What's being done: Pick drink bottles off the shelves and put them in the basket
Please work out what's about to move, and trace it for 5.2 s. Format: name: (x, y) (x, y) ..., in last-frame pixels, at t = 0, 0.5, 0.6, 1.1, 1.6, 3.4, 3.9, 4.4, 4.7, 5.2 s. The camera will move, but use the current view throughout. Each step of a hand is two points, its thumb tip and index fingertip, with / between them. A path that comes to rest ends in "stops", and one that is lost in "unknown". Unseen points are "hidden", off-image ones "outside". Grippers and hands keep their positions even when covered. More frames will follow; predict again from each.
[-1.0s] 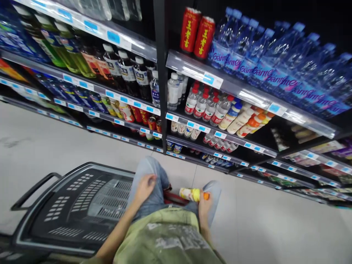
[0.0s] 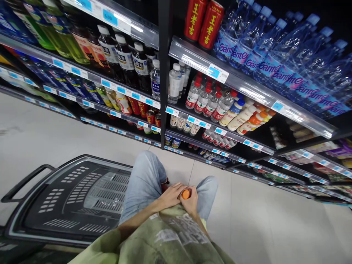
yellow drink bottle with orange cap: (185, 194) (170, 181) (163, 177) (105, 174) (122, 195) hidden hidden hidden hidden hidden
left hand: (179, 198)/(188, 190) (172, 184)/(171, 177) (163, 179)/(160, 174) (111, 173)/(98, 171) (125, 194)/(120, 194) unknown
right hand: (181, 193)/(186, 190) (196, 187)/(195, 187) (199, 186)/(199, 187) (201, 187)/(201, 186) (201, 186)/(202, 187) (197, 185)/(200, 186) (205, 185)/(206, 187) (246, 142)/(251, 138) (256, 119)/(260, 112) (253, 117)/(259, 117)

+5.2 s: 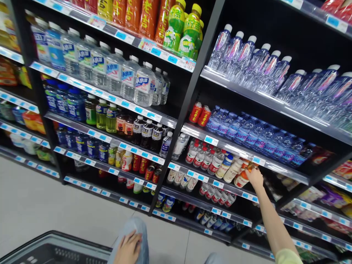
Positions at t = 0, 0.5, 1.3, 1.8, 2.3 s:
white drink bottle with orange top: (244, 177) (248, 187) (218, 234) (221, 244) (220, 249)
left hand: (137, 245)/(143, 240) (138, 245)/(143, 242) outside/(186, 238) outside/(205, 238) outside
right hand: (246, 168)/(251, 167) (252, 186)/(257, 191) (225, 213)/(230, 221) (238, 212)/(239, 219) (241, 211)/(239, 219)

